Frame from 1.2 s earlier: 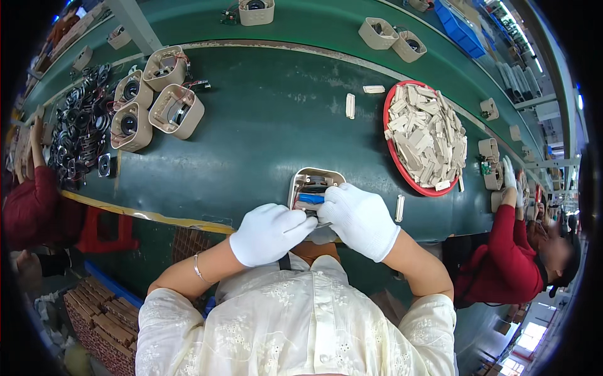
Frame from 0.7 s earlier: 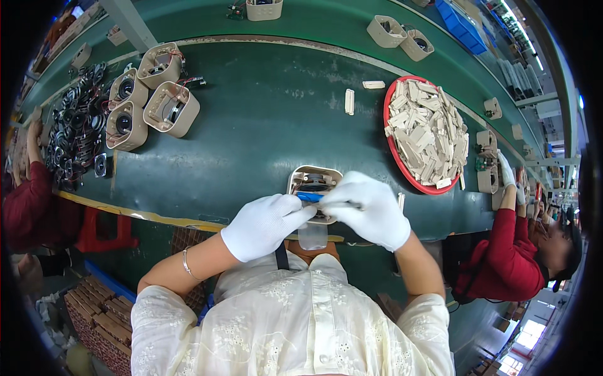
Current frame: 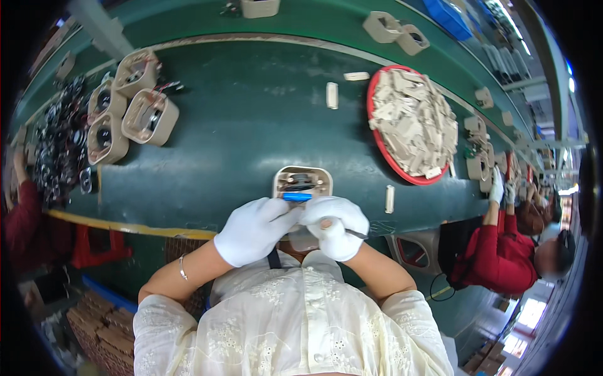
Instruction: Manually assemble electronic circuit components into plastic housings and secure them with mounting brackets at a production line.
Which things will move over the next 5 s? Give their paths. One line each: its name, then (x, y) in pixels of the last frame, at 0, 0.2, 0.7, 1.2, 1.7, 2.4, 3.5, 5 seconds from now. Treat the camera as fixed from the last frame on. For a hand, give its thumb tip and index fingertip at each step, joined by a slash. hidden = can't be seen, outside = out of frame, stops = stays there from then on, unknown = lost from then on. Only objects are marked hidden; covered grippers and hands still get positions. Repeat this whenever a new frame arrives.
beige speaker housing with blue battery: (302, 192) (341, 191) (341, 199) (324, 196) (315, 205) (317, 208) (366, 6) (366, 6)
beige housing with black speaker: (259, 7) (259, 7) (259, 7) (259, 7) (259, 7) (259, 7) (322, 16) (308, 183)
beige plastic mounting bracket: (389, 198) (389, 198) (344, 209) (321, 229) (295, 223) hidden hidden hidden
metal tweezers: (352, 232) (361, 233) (343, 231) (328, 229) (314, 227) hidden (354, 190) (342, 169)
left hand: (282, 227)/(304, 209) (281, 223)/(301, 211) (281, 222)/(294, 209) (269, 211)/(278, 181) (292, 234)/(301, 195) (286, 230)/(299, 221) (340, 20)/(341, 17) (287, 236)/(307, 230)
right hand: (313, 220)/(304, 215) (330, 213)/(318, 208) (353, 222)/(347, 207) (333, 237)/(328, 230) (318, 223)/(311, 219) (317, 230)/(307, 204) (349, 189)/(342, 173) (335, 167)/(328, 149)

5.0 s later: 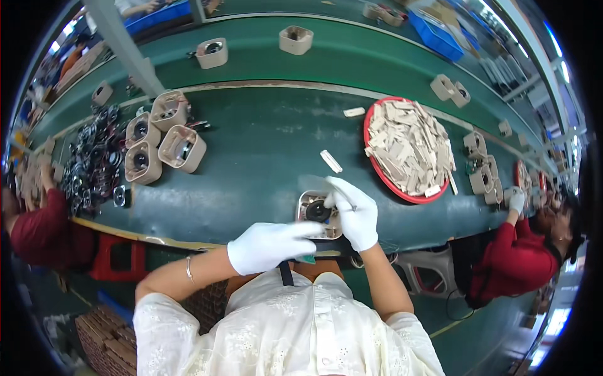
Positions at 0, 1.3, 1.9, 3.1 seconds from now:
metal tweezers: (341, 195) (297, 263) hidden (321, 241)
left hand: (294, 253)/(311, 248) (283, 243)/(292, 211) (284, 242)/(303, 234) (295, 250)/(309, 236)
right hand: (335, 193)/(328, 178) (309, 263)/(318, 254) (325, 247)/(327, 245) (319, 241)/(321, 238)

